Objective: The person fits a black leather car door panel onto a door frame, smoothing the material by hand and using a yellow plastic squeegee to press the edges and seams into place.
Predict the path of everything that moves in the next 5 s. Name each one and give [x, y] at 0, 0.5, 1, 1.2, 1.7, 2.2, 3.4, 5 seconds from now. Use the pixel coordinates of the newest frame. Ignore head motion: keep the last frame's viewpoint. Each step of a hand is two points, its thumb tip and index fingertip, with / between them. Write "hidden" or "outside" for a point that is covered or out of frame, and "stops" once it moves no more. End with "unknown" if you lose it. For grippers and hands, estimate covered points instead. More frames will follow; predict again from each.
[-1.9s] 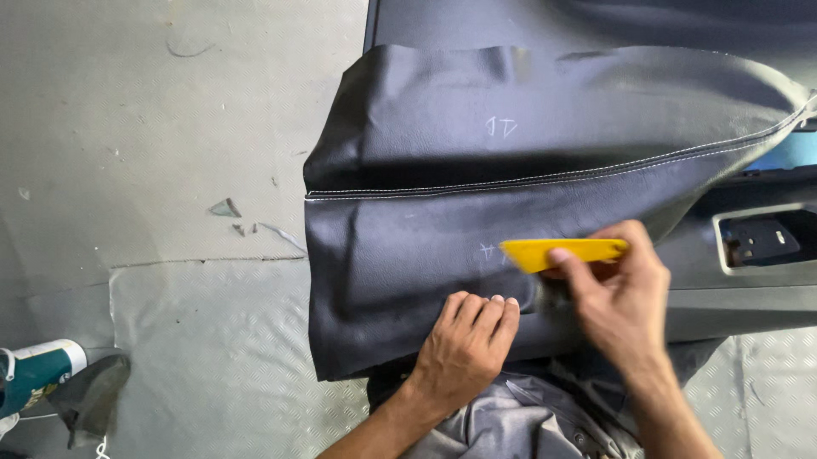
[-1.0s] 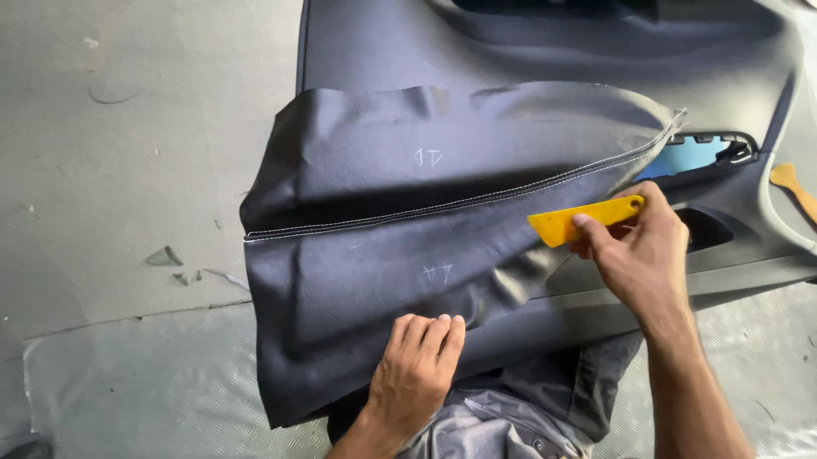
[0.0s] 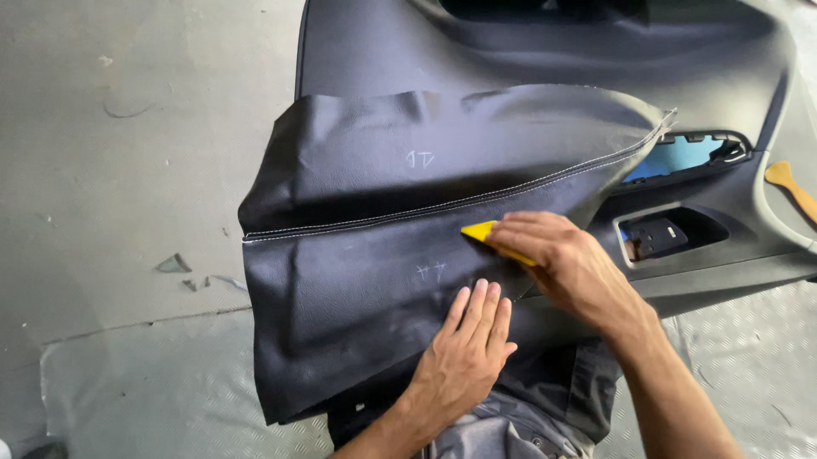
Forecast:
yellow plastic squeegee: [495, 238] [517, 288] [616, 298] [630, 274] [631, 268] [619, 270] [601, 240] [601, 240]
black stitched leather cover: [421, 229] [431, 226] [451, 224] [440, 219] [443, 218] [460, 203] [450, 216] [526, 155]
left hand: [516, 347]/[506, 297] [514, 346]/[503, 301] [548, 352]/[532, 272] [548, 374]/[535, 286] [593, 185]/[595, 133] [635, 168]/[630, 130] [641, 175]/[633, 140] [515, 287]/[497, 241]
right hand: [526, 267]/[499, 231] [558, 320]/[523, 285] [618, 303]/[619, 278] [631, 282]/[638, 263] [632, 271]/[640, 259] [623, 272]/[642, 263] [692, 340]/[703, 326] [565, 384]/[558, 384]

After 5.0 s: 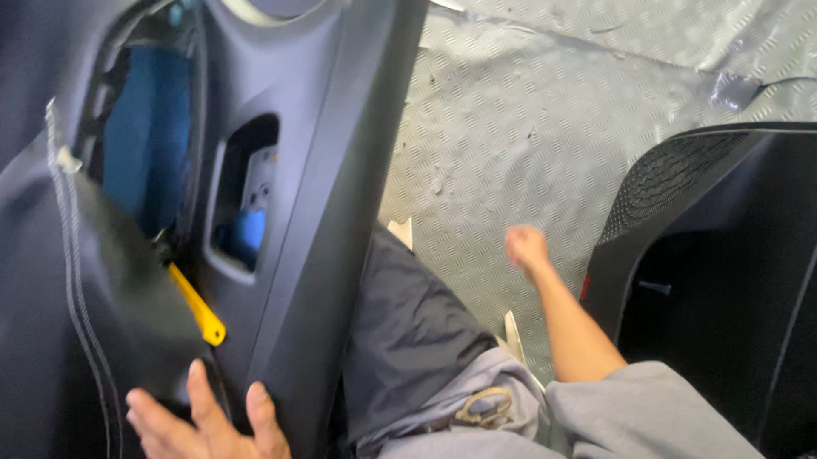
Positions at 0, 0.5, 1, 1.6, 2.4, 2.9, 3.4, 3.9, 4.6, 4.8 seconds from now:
black stitched leather cover: [70, 331] [49, 351] [66, 443] outside outside outside outside outside outside outside
left hand: [257, 386]/[199, 373] [245, 403]/[187, 392] outside/[213, 458] outside outside unknown
right hand: [507, 231]/[502, 238] [466, 224]/[464, 217] [440, 251]/[437, 246] [289, 283]/[279, 285] unknown

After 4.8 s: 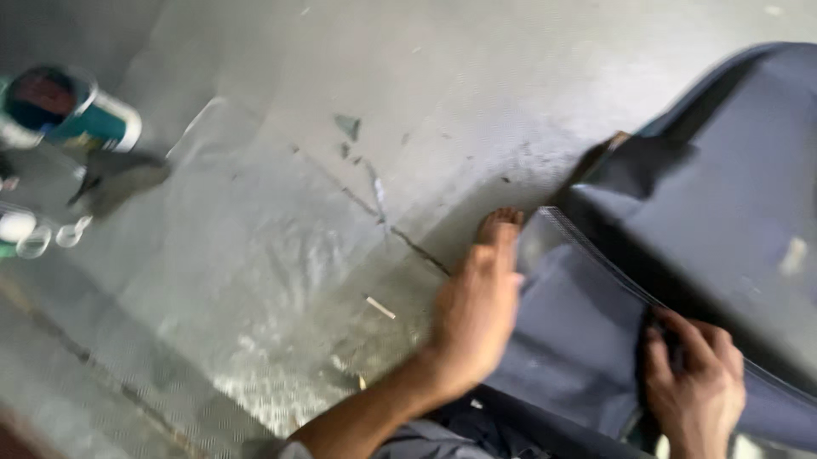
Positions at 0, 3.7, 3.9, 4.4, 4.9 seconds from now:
black stitched leather cover: [664, 293] hidden hidden outside hidden
right hand: [653, 333]/[660, 320] outside outside outside outside

